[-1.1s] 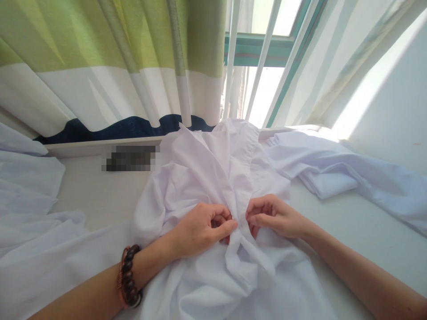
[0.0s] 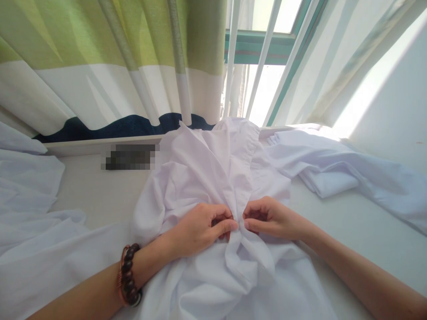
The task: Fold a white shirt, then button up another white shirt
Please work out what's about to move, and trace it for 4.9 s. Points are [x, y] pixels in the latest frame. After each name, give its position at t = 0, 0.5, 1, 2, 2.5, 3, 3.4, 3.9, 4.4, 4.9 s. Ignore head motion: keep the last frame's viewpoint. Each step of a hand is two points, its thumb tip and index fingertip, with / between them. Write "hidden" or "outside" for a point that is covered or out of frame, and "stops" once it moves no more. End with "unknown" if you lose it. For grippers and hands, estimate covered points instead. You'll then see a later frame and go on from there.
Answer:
left hand: [238, 224]/[231, 234] [235, 220]/[235, 223] [235, 218]/[235, 224] [234, 223]/[230, 225] [230, 222]/[230, 227] [229, 221]/[230, 227] [230, 221]/[231, 226] [232, 222]/[232, 226] [232, 221]/[229, 229] [233, 220]/[228, 229]
right hand: [242, 226]/[248, 230] [240, 220]/[244, 225] [237, 223]/[240, 227] [237, 227]/[239, 232] [236, 225]/[238, 233] [237, 228]/[238, 232] [239, 226]/[242, 233] [238, 225]/[246, 235] [239, 222]/[249, 236] [238, 225]/[247, 239]

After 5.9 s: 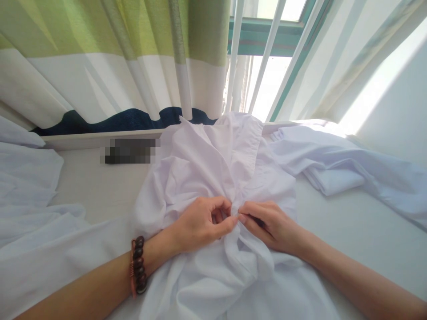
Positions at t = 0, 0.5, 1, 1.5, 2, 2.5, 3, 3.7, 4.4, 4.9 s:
right hand: [241, 220]/[245, 228] [243, 221]/[246, 231] [242, 223]/[248, 234] [243, 220]/[248, 231] [243, 222]/[248, 233] [241, 220]/[248, 233] [242, 221]/[248, 233] [243, 226]/[247, 225] [243, 223]/[241, 222] [239, 222]/[238, 222]

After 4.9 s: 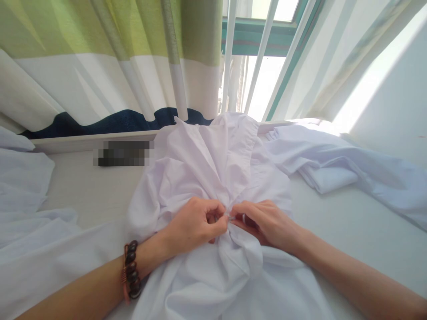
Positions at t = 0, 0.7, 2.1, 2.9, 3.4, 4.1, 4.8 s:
white button-up shirt: [225, 218] [225, 220] [227, 216] [229, 219] [212, 210] [215, 204] [220, 198]
left hand: [227, 220]/[225, 229] [226, 223]/[224, 230] [232, 218]/[227, 204] [224, 177]/[218, 188] [230, 183]/[228, 185] [225, 197]/[224, 184] [221, 185]/[217, 187]
right hand: [234, 223]/[234, 222] [234, 225]/[236, 225] [234, 218]/[237, 223] [237, 171]/[245, 178] [219, 186]/[218, 192] [217, 191]/[215, 189] [217, 191]/[215, 189]

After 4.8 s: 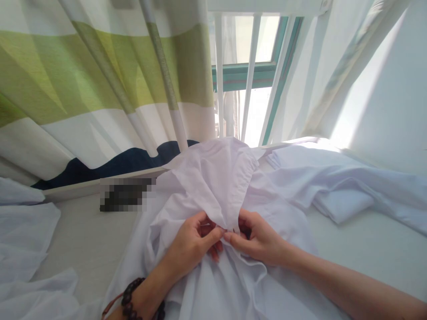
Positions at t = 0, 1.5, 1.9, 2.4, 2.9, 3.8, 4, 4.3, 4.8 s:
left hand: [229, 229]/[225, 228] [224, 228]/[222, 246] [226, 232]/[229, 234] [227, 236]/[229, 242] [227, 232]/[225, 249] [227, 229]/[221, 232] [223, 219]/[207, 223] [224, 231]/[222, 229] [228, 235]/[231, 228]
right hand: [224, 237]/[222, 233] [224, 243]/[223, 239] [225, 246]/[225, 244] [226, 240]/[227, 248] [226, 243]/[227, 248] [230, 243]/[228, 237] [230, 241]/[229, 237] [232, 240]/[237, 242] [232, 229]/[236, 228]

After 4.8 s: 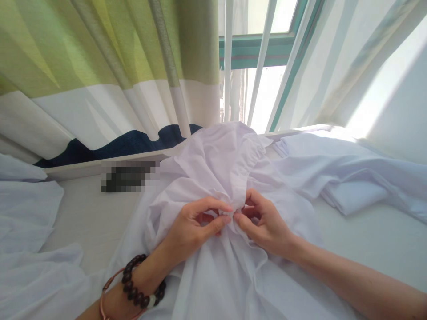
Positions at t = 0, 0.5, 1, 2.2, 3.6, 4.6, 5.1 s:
left hand: [229, 219]/[233, 212] [226, 215]/[230, 212] [229, 218]/[234, 217] [228, 217]/[229, 214] [222, 212]/[224, 214] [225, 212]/[227, 212] [226, 213]/[228, 212]
right hand: [234, 214]/[238, 212] [233, 219]/[234, 222] [234, 217]/[241, 219] [233, 215]/[238, 216] [231, 214]/[233, 217] [230, 215]/[230, 215] [233, 215]/[235, 219]

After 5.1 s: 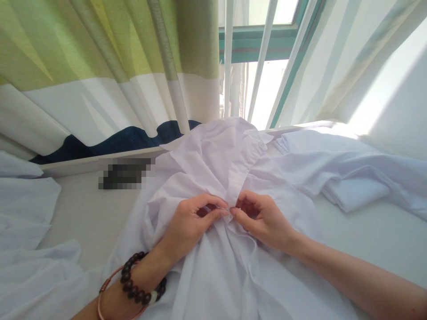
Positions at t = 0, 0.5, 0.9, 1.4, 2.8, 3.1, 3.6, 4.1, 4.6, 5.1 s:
left hand: [226, 210]/[227, 209] [226, 211]/[227, 210] [227, 211]/[227, 212] [228, 215]/[227, 218] [225, 215]/[223, 215] [221, 213]/[222, 217] [220, 213]/[223, 216] [221, 214]/[218, 223] [222, 211]/[219, 222] [222, 210]/[222, 222]
right hand: [232, 212]/[235, 216] [231, 213]/[237, 214] [236, 207]/[239, 217] [232, 216]/[234, 221] [230, 210]/[234, 216] [230, 212]/[232, 219] [230, 214]/[231, 218] [231, 221]/[231, 225] [231, 215]/[231, 218] [230, 214]/[233, 215]

